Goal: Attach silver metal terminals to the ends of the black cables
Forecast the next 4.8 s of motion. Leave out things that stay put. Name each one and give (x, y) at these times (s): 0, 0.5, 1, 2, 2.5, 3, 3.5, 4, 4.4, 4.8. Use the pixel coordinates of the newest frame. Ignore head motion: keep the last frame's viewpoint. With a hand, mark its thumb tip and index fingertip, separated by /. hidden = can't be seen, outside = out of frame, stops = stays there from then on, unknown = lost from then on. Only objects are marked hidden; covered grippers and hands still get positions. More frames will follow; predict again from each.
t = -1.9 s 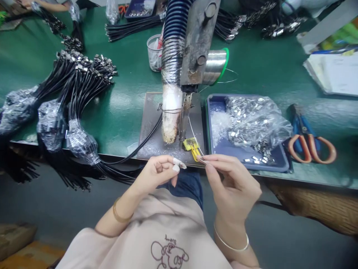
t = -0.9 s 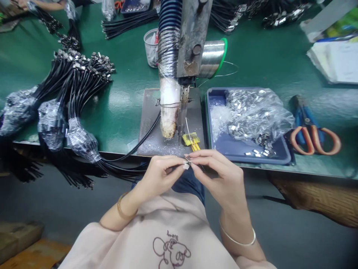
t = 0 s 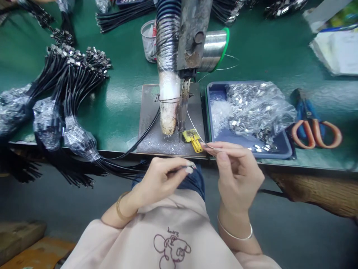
black cable: (176, 170) (168, 157) (167, 159) (177, 157) (169, 162) (167, 155) (168, 154) (167, 149) stops
thin silver solder wire: (196, 131) (193, 130) (190, 131) (190, 132) (188, 140) (191, 137) (191, 135) (191, 135) (187, 144) (186, 146)
silver metal terminal: (192, 166) (186, 156) (185, 157) (186, 155) (187, 163) (185, 152) (184, 151) (181, 146) stops
left hand: (191, 170)/(195, 172) (190, 158)/(184, 160) (188, 159)/(181, 162) (181, 158)/(187, 161) (189, 163)/(183, 169) (187, 157)/(183, 160) (185, 155)/(184, 159) (182, 150)/(181, 152) (180, 144)/(181, 147) (180, 146)/(179, 150)
right hand: (217, 152)/(211, 153) (199, 156)/(198, 160) (193, 156)/(190, 158) (190, 154)/(188, 160) (191, 158)/(189, 162) (196, 158)/(194, 162) (189, 156)/(189, 159) (187, 151)/(185, 159) (187, 148)/(185, 155) (187, 150)/(186, 158)

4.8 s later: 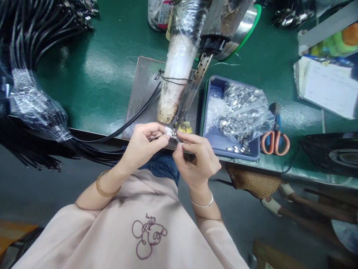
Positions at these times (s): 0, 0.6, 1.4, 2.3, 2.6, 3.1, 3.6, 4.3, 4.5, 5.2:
black cable: (157, 135) (158, 137) (159, 143) (158, 140) (158, 140) (157, 142) (158, 156) (151, 148) (156, 148) (153, 157)
thin silver solder wire: (178, 138) (178, 133) (180, 129) (178, 130) (178, 128) (179, 128) (186, 137) (184, 137) (198, 133) (221, 85)
silver metal terminal: (174, 134) (175, 135) (175, 139) (173, 135) (173, 134) (173, 137) (176, 155) (170, 146) (175, 146) (169, 166)
left hand: (173, 138)/(171, 141) (171, 139)/(172, 141) (171, 143)/(171, 145) (166, 139)/(169, 144) (168, 137)/(170, 142) (167, 139)/(168, 145) (177, 156)/(167, 169) (176, 150)/(171, 155) (180, 151)/(170, 151) (175, 170)/(162, 168)
right hand: (178, 142)/(177, 151) (178, 139)/(176, 144) (180, 140)/(178, 143) (176, 140)/(175, 145) (177, 138)/(175, 144) (175, 145)/(174, 150) (183, 149)/(185, 157) (176, 149)/(171, 152) (182, 147)/(177, 153) (212, 128)/(211, 130)

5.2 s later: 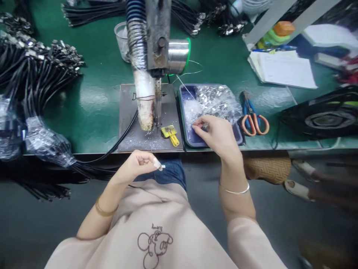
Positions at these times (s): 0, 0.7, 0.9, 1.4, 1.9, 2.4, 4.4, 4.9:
black cable: (147, 162) (148, 156) (150, 157) (151, 159) (149, 159) (147, 149) hidden hidden
thin silver solder wire: (189, 93) (173, 128) (169, 128) (169, 128) (170, 132) (165, 137) (194, 90) (193, 90)
silver metal terminal: (162, 167) (162, 146) (164, 148) (164, 149) (166, 150) (161, 143) hidden hidden
left hand: (166, 169)/(157, 171) (157, 154)/(155, 155) (157, 154)/(156, 158) (157, 155)/(157, 160) (162, 154)/(161, 161) (158, 147)/(160, 149) (145, 157)/(145, 152) (140, 155)/(137, 153)
right hand: (195, 127)/(194, 129) (175, 147)/(174, 149) (168, 146)/(166, 155) (167, 146)/(168, 157) (169, 149)/(170, 155) (166, 148)/(166, 152) (223, 131)/(222, 134) unknown

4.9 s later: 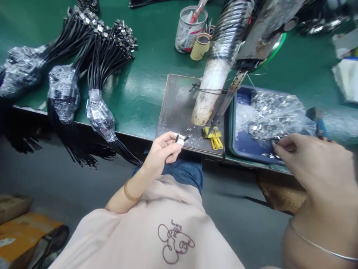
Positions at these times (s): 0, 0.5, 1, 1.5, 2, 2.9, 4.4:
pair of black cables: (169, 142) (189, 147) (194, 149) (193, 150) (194, 153) (197, 156) (192, 137)
thin silver solder wire: (256, 90) (256, 90) (225, 130) (222, 132) (220, 132) (217, 134) (214, 137)
silver metal terminal: hidden (282, 143) (230, 146) (213, 148) (213, 153) (214, 154) (210, 138)
left hand: (191, 146)/(182, 144) (212, 150)/(202, 151) (214, 150)/(206, 154) (208, 151)/(203, 158) (217, 154)/(207, 162) (210, 154)/(205, 164) (207, 139)/(207, 143)

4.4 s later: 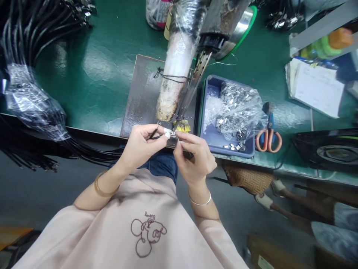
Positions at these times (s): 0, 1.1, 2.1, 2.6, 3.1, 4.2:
pair of black cables: (155, 134) (155, 133) (155, 136) (154, 133) (156, 140) (155, 155)
thin silver solder wire: (178, 134) (177, 132) (179, 132) (178, 129) (180, 130) (213, 95)
silver metal terminal: (173, 135) (173, 132) (173, 134) (173, 131) (174, 136) (178, 158)
left hand: (170, 138)/(171, 141) (171, 137)/(170, 140) (169, 138)/(171, 142) (170, 135)/(170, 139) (169, 140)/(175, 145) (175, 160)/(172, 163)
right hand: (177, 141)/(176, 150) (177, 139)/(175, 146) (176, 140)/(177, 145) (176, 137)/(175, 142) (179, 142)/(178, 146) (212, 133)/(210, 137)

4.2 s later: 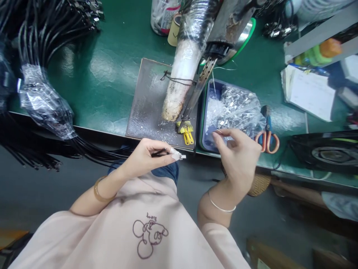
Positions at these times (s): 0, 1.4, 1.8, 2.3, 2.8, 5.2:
pair of black cables: (160, 153) (165, 149) (161, 144) (160, 135) (160, 135) (149, 129)
thin silver solder wire: (216, 97) (192, 123) (196, 130) (183, 130) (183, 130) hidden
silver metal terminal: (183, 157) (179, 143) (180, 139) (178, 133) (179, 132) hidden
left hand: (180, 158)/(177, 161) (169, 145)/(167, 155) (173, 144)/(174, 149) (175, 136)/(174, 140) (174, 135)/(173, 140) (165, 133)/(158, 127)
right hand: (214, 134)/(213, 138) (183, 144)/(181, 141) (205, 145)/(203, 143) (182, 138)/(182, 142) (181, 139)/(183, 143) unknown

